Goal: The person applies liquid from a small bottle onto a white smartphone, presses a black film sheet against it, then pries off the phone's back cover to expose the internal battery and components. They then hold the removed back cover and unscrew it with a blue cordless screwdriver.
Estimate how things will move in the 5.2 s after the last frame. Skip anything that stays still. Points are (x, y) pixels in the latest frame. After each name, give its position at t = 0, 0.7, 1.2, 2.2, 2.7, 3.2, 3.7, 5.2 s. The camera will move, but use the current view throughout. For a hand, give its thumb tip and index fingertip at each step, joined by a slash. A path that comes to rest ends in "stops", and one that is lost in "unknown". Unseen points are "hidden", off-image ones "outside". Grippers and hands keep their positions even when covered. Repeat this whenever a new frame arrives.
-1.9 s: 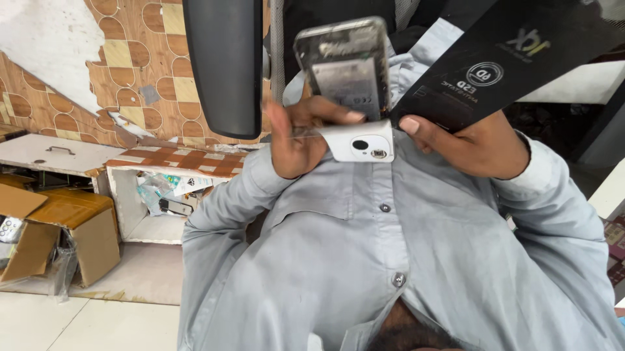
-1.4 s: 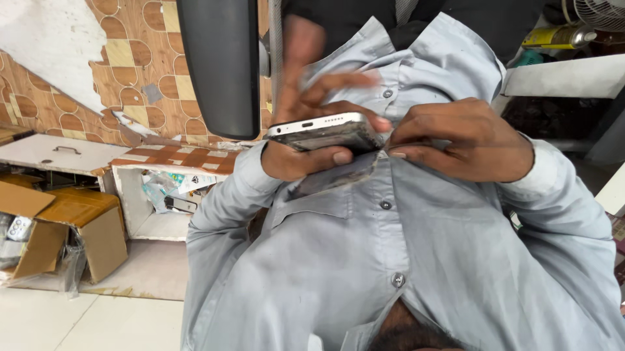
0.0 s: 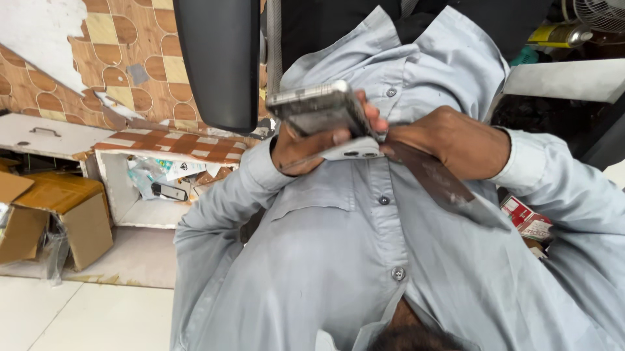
white smartphone body: (320, 112) (320, 98) (329, 85) (381, 175) (375, 125) (344, 39) (337, 47) (334, 61)
white phone back cover with grey inside: (337, 152) (337, 140) (340, 132) (377, 231) (374, 215) (354, 99) (352, 105) (350, 116)
black film sheet with logo: (444, 185) (446, 158) (452, 153) (456, 236) (451, 234) (457, 68) (466, 110) (464, 151)
left hand: (338, 134)/(359, 96) (324, 119)/(359, 78) (319, 89)/(368, 73) (384, 191)/(413, 152) (381, 150)/(406, 111) (364, 100)/(381, 62) (362, 105)/(381, 73) (350, 99)/(375, 60)
right hand: (397, 159)/(398, 151) (394, 156)/(404, 155) (391, 154)/(386, 140) (441, 162)/(443, 155) (422, 151)/(412, 149) (396, 136)/(395, 115) (398, 139)/(396, 134) (398, 164)/(393, 146)

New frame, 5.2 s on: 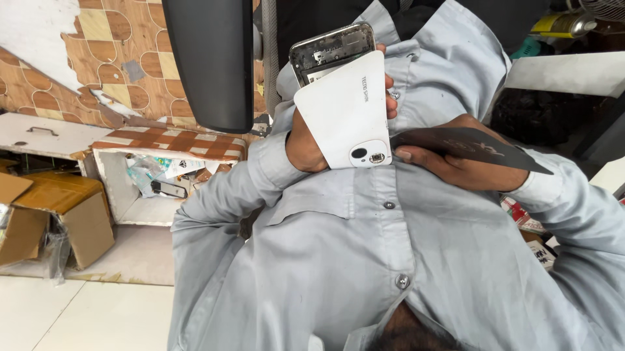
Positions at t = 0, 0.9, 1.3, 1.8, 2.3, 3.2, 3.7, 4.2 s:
white smartphone body: (332, 54) (328, 43) (329, 37) (333, 28) (340, 27) (336, 29) (345, 25) (338, 17)
white phone back cover with grey inside: (350, 112) (348, 101) (351, 96) (353, 92) (358, 90) (358, 92) (365, 87) (358, 83)
black film sheet with logo: (469, 146) (470, 142) (462, 147) (490, 88) (468, 111) (474, 146) (479, 133) (485, 152)
left hand: (349, 94)/(376, 52) (361, 101)/(377, 54) (359, 98)/(376, 53) (364, 93)/(381, 54) (371, 86)/(388, 50) (369, 87)/(389, 56) (374, 82)/(394, 52) (367, 83)/(388, 43)
right hand: (400, 160)/(395, 142) (401, 152)/(399, 134) (400, 155)/(402, 140) (411, 134)/(417, 124) (400, 135)/(407, 134) (405, 141)/(410, 141) (405, 137)/(408, 134) (406, 137)/(413, 146)

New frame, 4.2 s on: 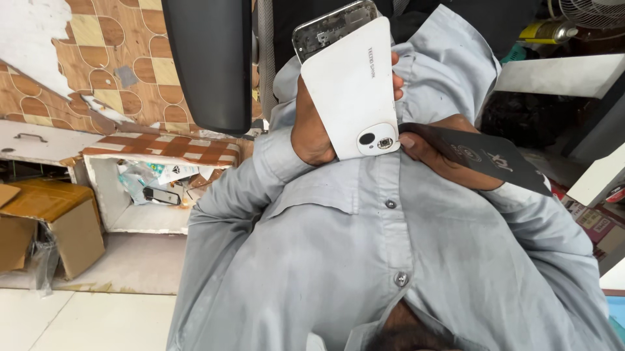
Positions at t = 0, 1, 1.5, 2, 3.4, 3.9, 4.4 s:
white smartphone body: (334, 27) outside outside outside outside outside outside
white phone back cover with grey inside: (353, 90) (344, 2) outside outside outside outside outside
black film sheet with logo: (476, 156) (507, 21) outside outside outside outside outside
left hand: (362, 90)/(381, 52) outside outside outside outside outside outside
right hand: (400, 142)/(406, 150) (483, 105)/(461, 79) unknown

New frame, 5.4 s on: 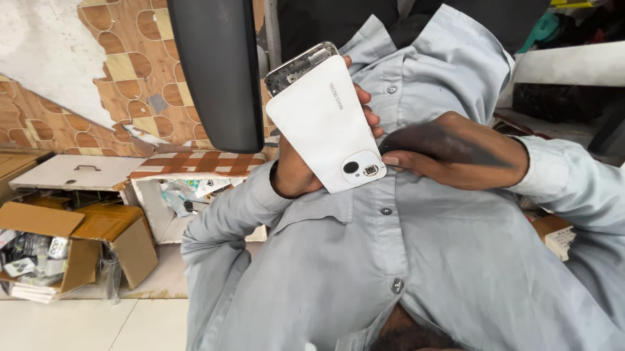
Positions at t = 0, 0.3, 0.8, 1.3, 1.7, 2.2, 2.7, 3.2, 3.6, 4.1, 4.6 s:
white smartphone body: (303, 70) (307, 82) (304, 82) (312, 81) (324, 75) (308, 70) (299, 68) (327, 71) (327, 79) (324, 74) (314, 65)
white phone back cover with grey inside: (328, 125) (330, 136) (329, 134) (336, 133) (342, 131) (333, 123) (327, 120) (347, 126) (349, 134) (347, 131) (338, 121)
black film sheet with logo: (444, 144) (451, 195) (495, 124) (465, 162) (451, 191) (435, 168) (471, 110) (444, 162) (444, 168) (444, 170) (463, 176)
left hand: (322, 111)/(345, 61) (328, 122)/(346, 75) (315, 111)/(350, 70) (338, 133)/(358, 76) (348, 129)/(369, 99) (340, 124)/(363, 85) (335, 118)/(357, 80) (351, 121)/(371, 88) (351, 128)/(365, 78) (355, 131)/(366, 79) (346, 121)/(363, 76)
right hand: (391, 166)/(392, 158) (403, 186)/(410, 173) (407, 164)/(409, 154) (400, 171)/(408, 167) (418, 177)/(419, 169) (395, 172)/(408, 163) (403, 156)/(401, 147) (409, 172)/(411, 159) (402, 173)/(403, 158) (402, 171)/(412, 164) (403, 166)/(407, 162)

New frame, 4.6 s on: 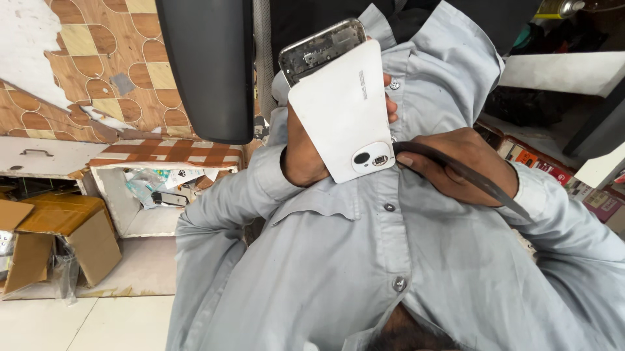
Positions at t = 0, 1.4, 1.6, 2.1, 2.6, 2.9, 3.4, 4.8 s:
white smartphone body: (322, 51) (267, 12) (264, 11) outside (334, 21) (336, 22) (330, 27) (364, 22)
white phone back cover with grey inside: (344, 112) (336, 79) (337, 77) (332, 68) (323, 29) (325, 30) (325, 42) (520, 22)
black film sheet with logo: (464, 174) (487, 157) (487, 158) (492, 162) (486, 152) (488, 147) (510, 120) (441, 185)
left hand: (354, 112)/(372, 67) (349, 90)/(362, 28) (369, 98)/(361, 20) (364, 88)/(348, 6) (336, 36)/outside (316, 19)/outside (338, 51)/outside (415, 35)/outside
right hand: (402, 162)/(405, 158) (427, 102)/(418, 108) (427, 101)/(412, 110) (427, 97)/(409, 113) (409, 110)/(394, 133) (403, 116)/(393, 142) (421, 103)/(399, 121) (455, 89)/(463, 87)

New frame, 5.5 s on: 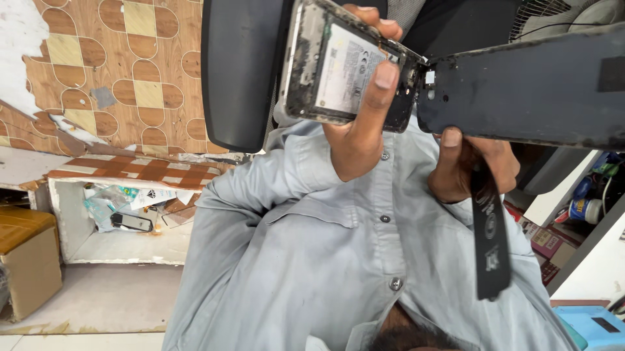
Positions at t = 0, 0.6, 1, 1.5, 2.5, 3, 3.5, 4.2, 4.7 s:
white smartphone body: (353, 68) (328, 73) (310, 50) (267, 14) outside outside outside outside outside
white phone back cover with grey inside: (522, 88) (543, 71) (497, 87) (408, 131) (395, 64) (399, 64) (415, 58) (409, 55) (408, 43)
black film sheet with logo: (489, 229) (544, 142) (518, 130) (464, 68) outside hidden hidden hidden hidden
left hand: (390, 74)/(359, 31) (306, 102)/(260, 17) (236, 85)/outside (154, 21)/outside outside outside outside outside outside
right hand: (455, 126)/(461, 119) (456, 116)/(463, 108) (422, 122)/(412, 116) (428, 84)/(431, 78) outside unknown

